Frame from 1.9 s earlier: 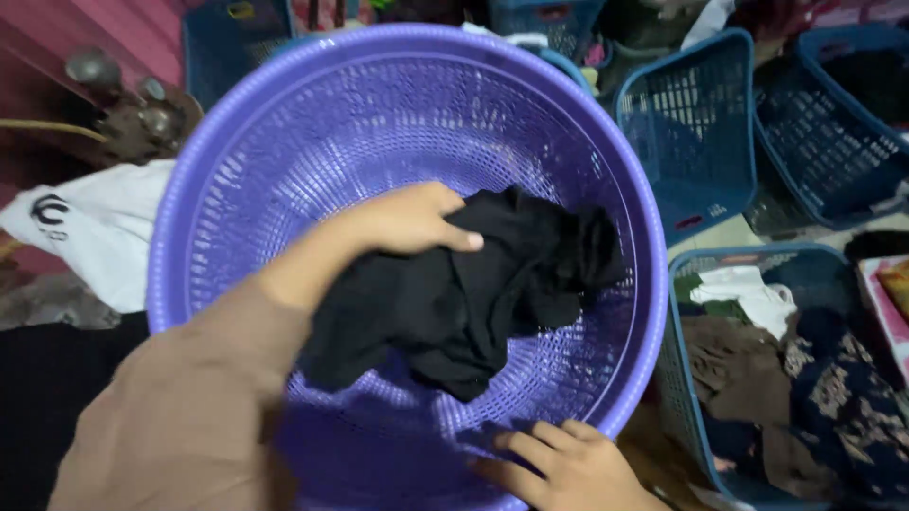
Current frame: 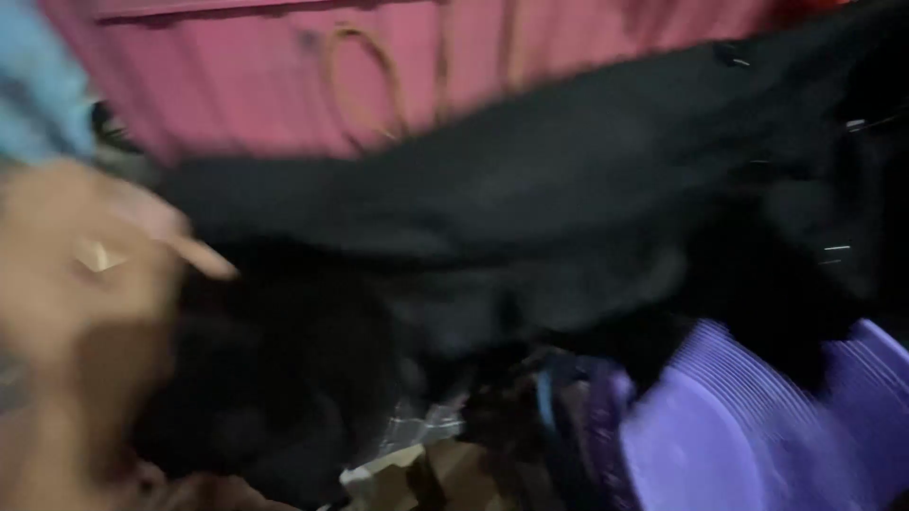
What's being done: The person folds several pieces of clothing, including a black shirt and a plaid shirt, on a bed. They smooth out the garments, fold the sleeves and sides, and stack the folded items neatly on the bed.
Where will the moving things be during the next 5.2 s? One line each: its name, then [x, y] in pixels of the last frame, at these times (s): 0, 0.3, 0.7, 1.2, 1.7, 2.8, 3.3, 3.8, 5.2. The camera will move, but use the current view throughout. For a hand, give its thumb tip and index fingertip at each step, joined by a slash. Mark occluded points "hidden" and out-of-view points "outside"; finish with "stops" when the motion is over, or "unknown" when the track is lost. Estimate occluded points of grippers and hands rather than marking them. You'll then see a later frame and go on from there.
black button-up shirt with white logos: [540, 213] [462, 329] [324, 405] [331, 427] [346, 419] [269, 318] [349, 389] [365, 439] [392, 390]
right hand: [882, 62]/[885, 49] [401, 135]/[388, 118] [344, 346]/[336, 333] [405, 362]/[399, 353] [424, 369]/[418, 355] unknown

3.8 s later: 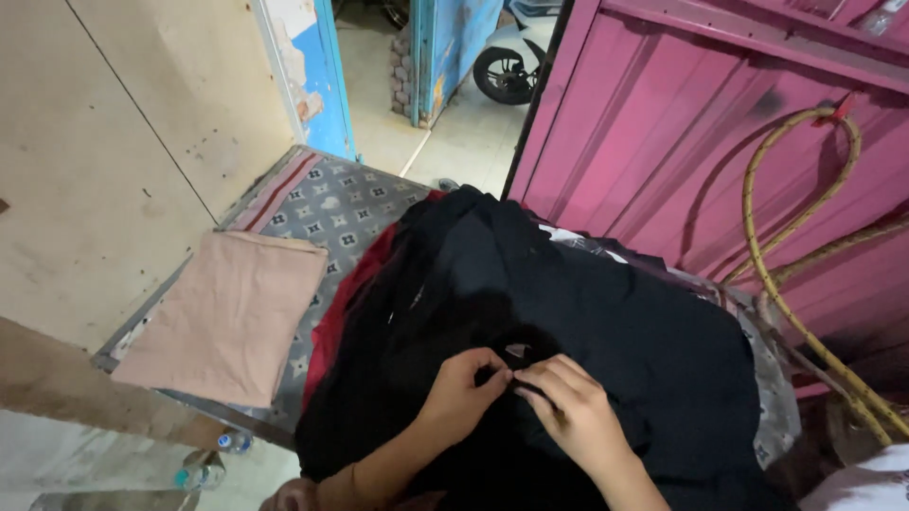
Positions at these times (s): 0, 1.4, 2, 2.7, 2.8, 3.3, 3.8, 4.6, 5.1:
black button-up shirt with white logos: [504, 426] [540, 396] [547, 409] [506, 438] [498, 422] [505, 433] [509, 419] stops
left hand: [510, 377]/[508, 374] [505, 426]/[516, 420] [535, 424]/[529, 392] [502, 410]/[498, 387] [497, 411]/[494, 390] [499, 417]/[493, 398] [491, 324]/[496, 304] [518, 294]/[498, 247] [507, 289]/[488, 256]
right hand: [521, 392]/[524, 376] [550, 407]/[547, 396] unknown

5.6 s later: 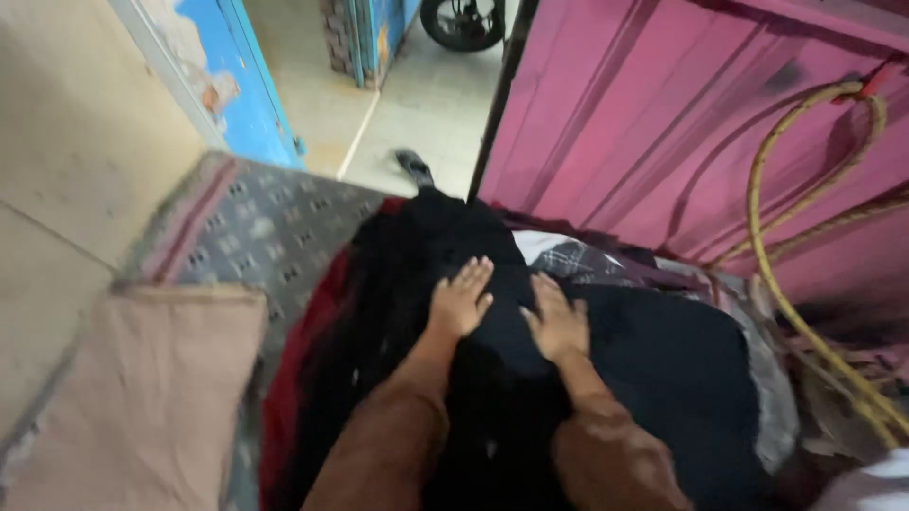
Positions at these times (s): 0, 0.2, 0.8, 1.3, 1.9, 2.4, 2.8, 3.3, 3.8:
black button-up shirt with white logos: [497, 447] [497, 447] [497, 447] [497, 447] [497, 447] [498, 452] [491, 474] [493, 462] [509, 488]
left hand: [489, 301]/[490, 267] [488, 298]/[488, 264] [487, 306]/[501, 284] [487, 305]/[501, 285] [476, 235]/[474, 228] [467, 441]/[462, 403] [448, 416]/[453, 400] [437, 408]/[437, 377] outside/[462, 464]
right hand: [522, 308]/[537, 271] [556, 309]/[580, 281] [534, 290]/[564, 268] [526, 287]/[532, 282] [544, 276]/[542, 283] [554, 475]/[555, 460] [527, 461]/[536, 441] [554, 426]/[561, 401] [565, 479]/[576, 463]

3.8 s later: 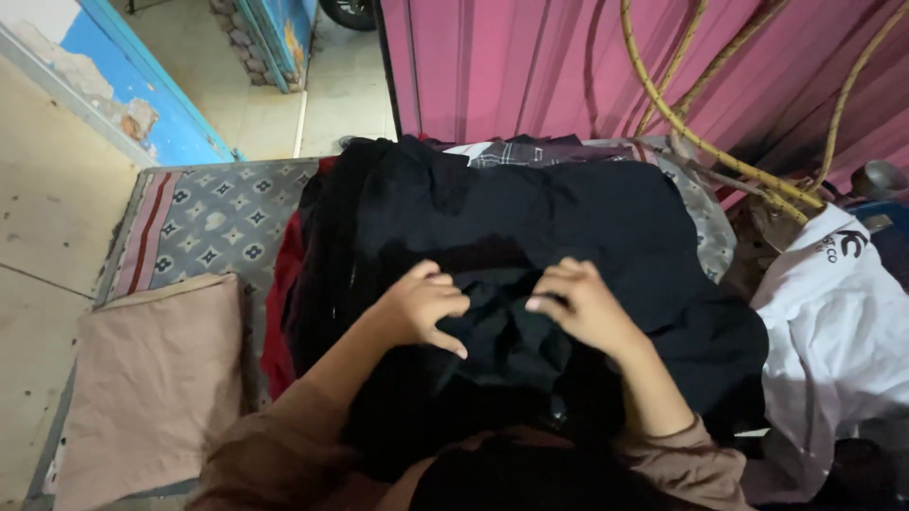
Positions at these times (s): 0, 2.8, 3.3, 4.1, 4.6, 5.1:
black button-up shirt with white logos: [500, 355] [259, 245] [368, 197] [441, 322] [461, 319] [455, 331]
right hand: [532, 314]/[540, 302] [426, 192]/[442, 176] outside [467, 255]/[467, 242] [449, 292]/[460, 276] [457, 296]/[457, 291]

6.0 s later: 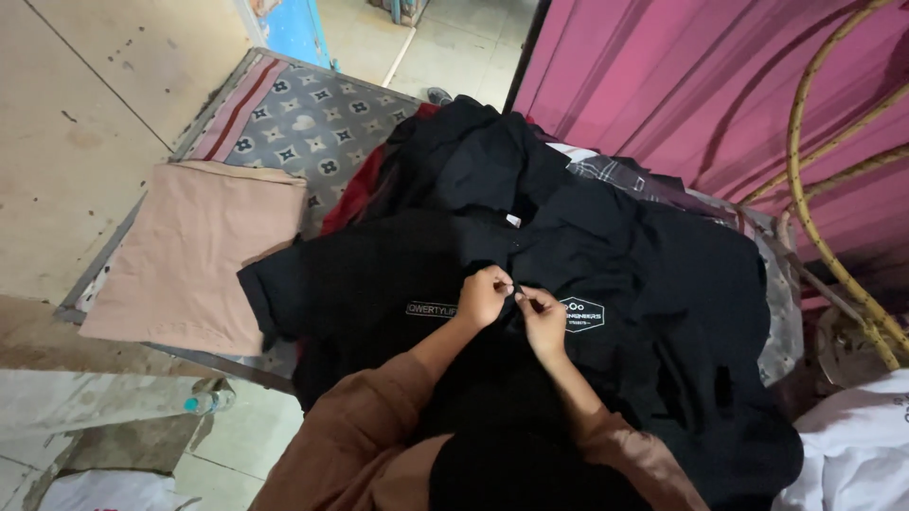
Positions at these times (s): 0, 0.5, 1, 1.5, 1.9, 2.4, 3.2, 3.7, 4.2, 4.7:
black button-up shirt with white logos: [504, 326] [504, 327] [498, 331] [502, 334] [503, 331] [506, 334] [506, 330] [522, 322] [539, 323] [542, 318]
left hand: [511, 287]/[508, 283] [510, 287]/[508, 282] [511, 283]/[506, 281] [502, 283]/[504, 280] [506, 289]/[504, 286] [510, 287]/[509, 284] [512, 289]/[509, 286] [519, 284]/[516, 282] [536, 284]/[524, 284] [520, 285]/[512, 285]
right hand: [518, 294]/[518, 287] [517, 298]/[515, 288] [511, 301]/[510, 293] [516, 294]/[519, 285] [514, 300]/[519, 287] [523, 297]/[521, 287] [520, 300]/[519, 286] [534, 293]/[529, 283] [544, 310]/[535, 287] [538, 300]/[536, 285]

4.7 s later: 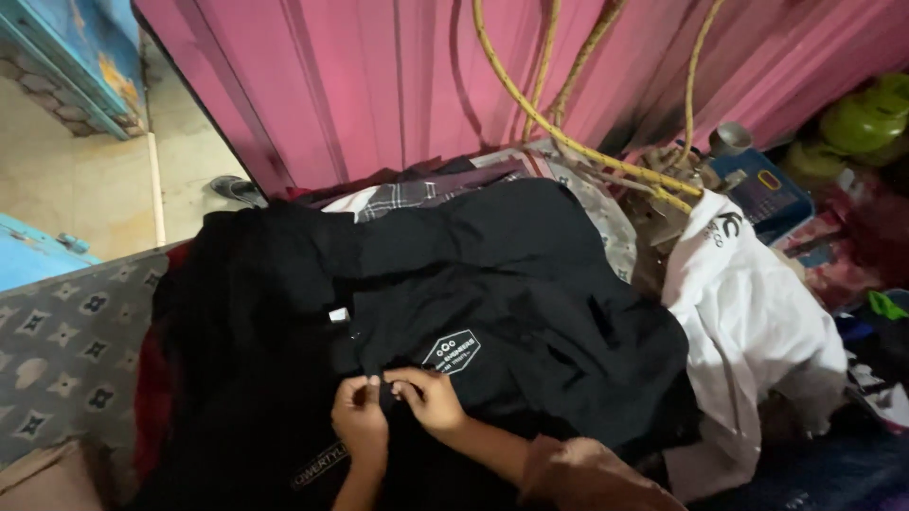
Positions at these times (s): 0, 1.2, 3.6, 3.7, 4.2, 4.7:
black button-up shirt with white logos: [412, 397] [397, 408] [594, 190] [472, 297] [428, 292] [418, 319]
right hand: [395, 388]/[384, 375] [402, 369]/[396, 366] outside/[825, 458] outside [556, 318]/[567, 293] [601, 321]/[621, 305]

